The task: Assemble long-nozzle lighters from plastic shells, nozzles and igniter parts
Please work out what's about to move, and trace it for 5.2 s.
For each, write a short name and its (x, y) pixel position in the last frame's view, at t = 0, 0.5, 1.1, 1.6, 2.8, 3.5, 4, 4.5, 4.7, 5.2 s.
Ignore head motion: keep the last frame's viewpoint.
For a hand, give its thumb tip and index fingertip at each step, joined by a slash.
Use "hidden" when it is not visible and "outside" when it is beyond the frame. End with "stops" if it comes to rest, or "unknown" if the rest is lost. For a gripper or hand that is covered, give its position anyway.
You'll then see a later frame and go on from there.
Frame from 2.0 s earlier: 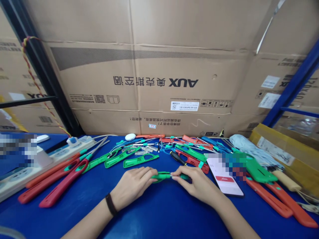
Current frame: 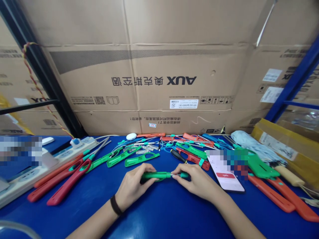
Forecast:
green long-nozzle lighter: (164, 175) (165, 177) (164, 178) (168, 169) (166, 168) (165, 172) (164, 179) (162, 183) stops
left hand: (156, 179)/(155, 172) (159, 180)/(160, 177) (160, 180)/(164, 177) (151, 171)/(151, 168) (148, 168)/(160, 164) (157, 176)/(159, 155) (160, 183)/(161, 164) (155, 184)/(161, 168) (156, 186)/(160, 170) (160, 187)/(162, 170)
right hand: (175, 177)/(173, 177) (170, 185)/(168, 174) (169, 180)/(167, 178) (177, 172)/(175, 168) (177, 173)/(174, 168) (175, 174)/(173, 171) (170, 182)/(168, 180) (168, 186)/(168, 189) (168, 187)/(168, 189) (169, 185)/(168, 186)

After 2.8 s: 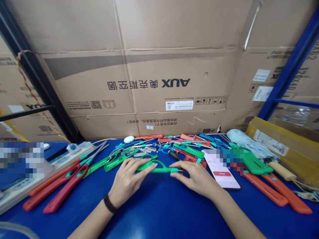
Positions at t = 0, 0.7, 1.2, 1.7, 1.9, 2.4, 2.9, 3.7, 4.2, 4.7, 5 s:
green long-nozzle lighter: (163, 169) (163, 174) (161, 180) (160, 185) (160, 185) (161, 183) (162, 184) (162, 184) (162, 184) (162, 182) (162, 176)
black and yellow screwdriver: (175, 156) (175, 156) (175, 156) (175, 156) (175, 156) (175, 156) (175, 156) (172, 156) (200, 130) (186, 158) (187, 157)
left hand: (146, 170)/(157, 165) (155, 178)/(156, 156) (158, 185)/(159, 166) (153, 186)/(158, 170) (154, 187)/(158, 172) (158, 189)/(160, 171) (128, 166)/(131, 163) (85, 175)/(93, 173) (145, 189)/(150, 169) (145, 185)/(146, 174) (145, 180)/(146, 184)
right hand: (174, 174)/(171, 169) (173, 175)/(170, 172) (168, 183)/(166, 181) (166, 187)/(165, 190) (166, 188)/(165, 190) (166, 186)/(165, 187) (173, 173)/(172, 174) (174, 160)/(173, 153) (198, 134)/(196, 125) (177, 161)/(177, 155) (181, 161)/(181, 153)

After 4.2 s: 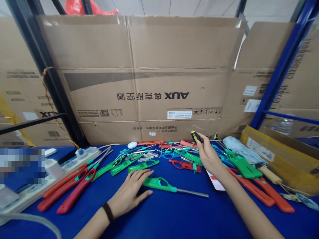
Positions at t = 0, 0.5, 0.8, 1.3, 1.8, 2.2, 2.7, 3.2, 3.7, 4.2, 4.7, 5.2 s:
green long-nozzle lighter: (165, 187) (165, 185) (165, 180) (168, 200) (167, 193) (167, 189) stops
black and yellow screwdriver: (198, 138) (187, 162) (188, 161) (189, 164) (189, 164) (188, 164) (191, 163) (199, 165) (195, 164) (193, 164) (191, 165) (189, 165)
green lighter shell half: (143, 165) (143, 165) (143, 165) (143, 165) (143, 165) (143, 166) (148, 170) (145, 171) stops
green lighter shell half: (125, 165) (125, 165) (125, 165) (125, 165) (125, 165) (127, 164) (137, 168) (133, 167) stops
left hand: (150, 191)/(155, 173) (150, 188)/(151, 178) (150, 183)/(151, 187) (151, 184)/(149, 190) (157, 199)/(150, 190) (138, 171)/(137, 161) (141, 174)/(141, 167) (152, 150)/(152, 147) (140, 157)/(139, 158) (140, 154)/(139, 156) (138, 181)/(139, 182) (136, 187)/(137, 187)
right hand: (197, 141)/(195, 133) (179, 165)/(179, 159) (183, 164)/(182, 158) (182, 166)/(183, 159) (183, 166)/(184, 161) (182, 166)/(183, 161) (184, 165)/(185, 159) (192, 164)/(192, 159) (187, 164)/(188, 160) (185, 165)/(186, 161) (183, 167)/(184, 163) (182, 167)/(184, 163)

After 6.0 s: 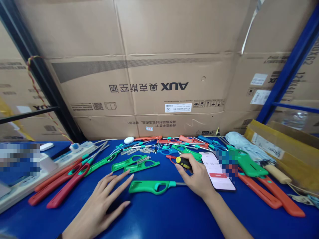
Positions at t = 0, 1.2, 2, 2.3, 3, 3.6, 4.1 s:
green long-nozzle lighter: (160, 187) (165, 184) (167, 184) stops
black and yellow screwdriver: (184, 163) (140, 154) (138, 155) (140, 154) (134, 161) (135, 160) (132, 159)
left hand: (125, 204)/(133, 180) (143, 192)/(145, 180) (143, 191)/(146, 175) (143, 191)/(146, 178) (142, 191)/(146, 174) stops
right hand: (177, 164)/(179, 159) (141, 146)/(137, 146) (140, 147)/(135, 148) (142, 146)/(138, 147) (132, 154)/(130, 155) (128, 159)/(129, 155) (131, 156)/(128, 155)

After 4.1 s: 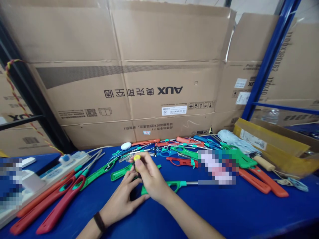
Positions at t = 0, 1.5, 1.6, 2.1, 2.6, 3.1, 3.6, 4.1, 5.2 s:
green long-nozzle lighter: (172, 186) (170, 186) (169, 186) (163, 189) (169, 185) (167, 188) (165, 186) (165, 190) (167, 195)
black and yellow screwdriver: (139, 164) (138, 166) (139, 169) (141, 167) (142, 166) (140, 169) (133, 160) (133, 166) (137, 166)
left hand: (145, 195)/(149, 179) (147, 197)/(148, 182) (147, 197)/(148, 181) (145, 198)/(145, 175) (148, 197)/(147, 180) (146, 196)/(146, 177) (142, 179)/(144, 184) (146, 191)/(147, 179) (142, 184)/(148, 187)
right hand: (138, 160)/(133, 161) (131, 166)/(130, 165) (127, 168)/(139, 166) (118, 165)/(111, 175) (131, 175)/(139, 167) (118, 173)/(131, 171) (134, 162)/(122, 154) (130, 168)/(126, 164) (138, 169)/(120, 168)

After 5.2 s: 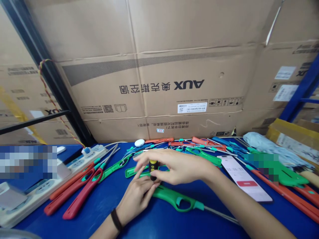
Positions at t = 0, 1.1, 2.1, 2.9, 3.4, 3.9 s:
green long-nozzle lighter: (183, 202) (177, 205) (179, 196) (178, 190) (134, 187) (90, 183)
black and yellow screwdriver: (153, 170) (144, 181) (140, 195) (211, 196) (225, 213) (220, 215)
left hand: (156, 186)/(162, 189) (163, 205)/(162, 183) (161, 201)/(163, 182) (162, 198)/(166, 187) unknown
right hand: (153, 173)/(135, 171) (130, 174)/(140, 176) (135, 189)/(126, 193) (189, 184)/(189, 187) (214, 194)/(221, 212) (208, 197)/(216, 214)

